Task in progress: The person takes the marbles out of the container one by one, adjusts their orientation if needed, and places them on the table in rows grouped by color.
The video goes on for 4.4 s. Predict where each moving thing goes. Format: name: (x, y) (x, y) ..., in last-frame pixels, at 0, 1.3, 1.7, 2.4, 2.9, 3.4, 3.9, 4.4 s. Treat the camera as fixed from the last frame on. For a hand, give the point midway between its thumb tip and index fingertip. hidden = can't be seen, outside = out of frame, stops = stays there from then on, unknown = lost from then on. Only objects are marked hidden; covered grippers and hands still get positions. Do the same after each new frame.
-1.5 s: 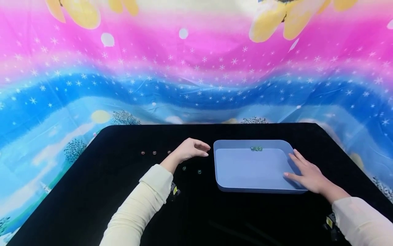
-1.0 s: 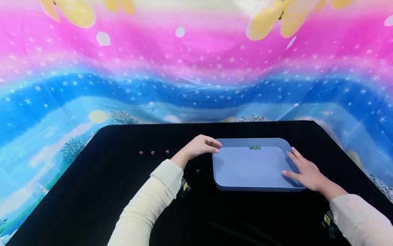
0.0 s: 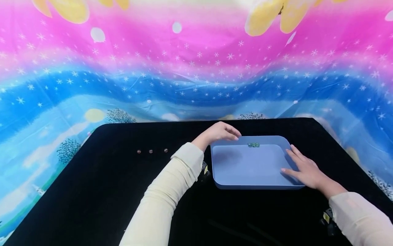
left hand: (242, 138) (251, 137) (253, 142) (254, 145) stops

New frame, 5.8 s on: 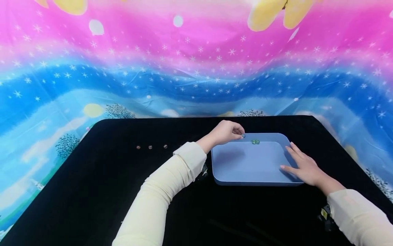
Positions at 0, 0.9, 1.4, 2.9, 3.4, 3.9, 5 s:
green glass marble: (244, 136) (201, 140) (180, 148) (163, 161) stops
left hand: (246, 136) (203, 141) (182, 149) (164, 162) (164, 156) (183, 145) (225, 135)

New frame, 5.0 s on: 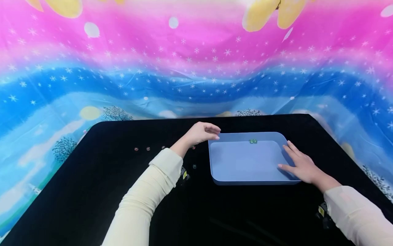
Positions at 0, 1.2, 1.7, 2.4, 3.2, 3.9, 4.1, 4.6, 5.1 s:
left hand: (222, 134) (246, 127) (253, 128) (255, 136) (256, 140) (257, 141) (256, 142) (254, 144) (254, 145)

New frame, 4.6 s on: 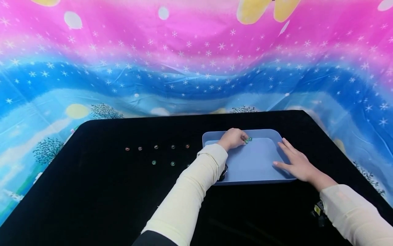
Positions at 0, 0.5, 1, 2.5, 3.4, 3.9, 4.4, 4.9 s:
bright green glass marble: (247, 141) (245, 143) (248, 138) (224, 139) (175, 146) (152, 156) (138, 161) (137, 163)
left hand: (250, 142) (249, 144) (251, 139) (227, 140) (177, 146) (154, 156) (140, 161) (139, 163)

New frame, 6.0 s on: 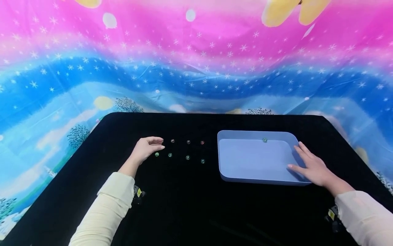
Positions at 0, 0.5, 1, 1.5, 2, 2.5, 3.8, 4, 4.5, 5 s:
left hand: (165, 143) (181, 141) (199, 137) (215, 133) (229, 129) (239, 126) (264, 128) (265, 129) (270, 132) (273, 136)

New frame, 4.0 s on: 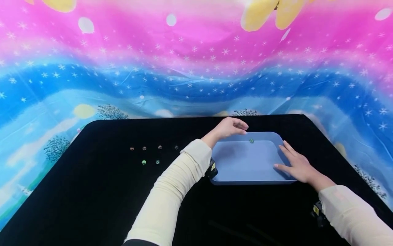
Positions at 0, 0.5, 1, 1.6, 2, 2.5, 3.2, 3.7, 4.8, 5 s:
green glass marble: (252, 141) (252, 141) (252, 141) (252, 141) (252, 141) (252, 140) (249, 143) (250, 140) (229, 135) (215, 135)
left hand: (250, 130) (255, 133) (258, 136) (257, 140) (257, 143) (257, 143) (252, 144) (253, 140) (233, 135) (219, 134)

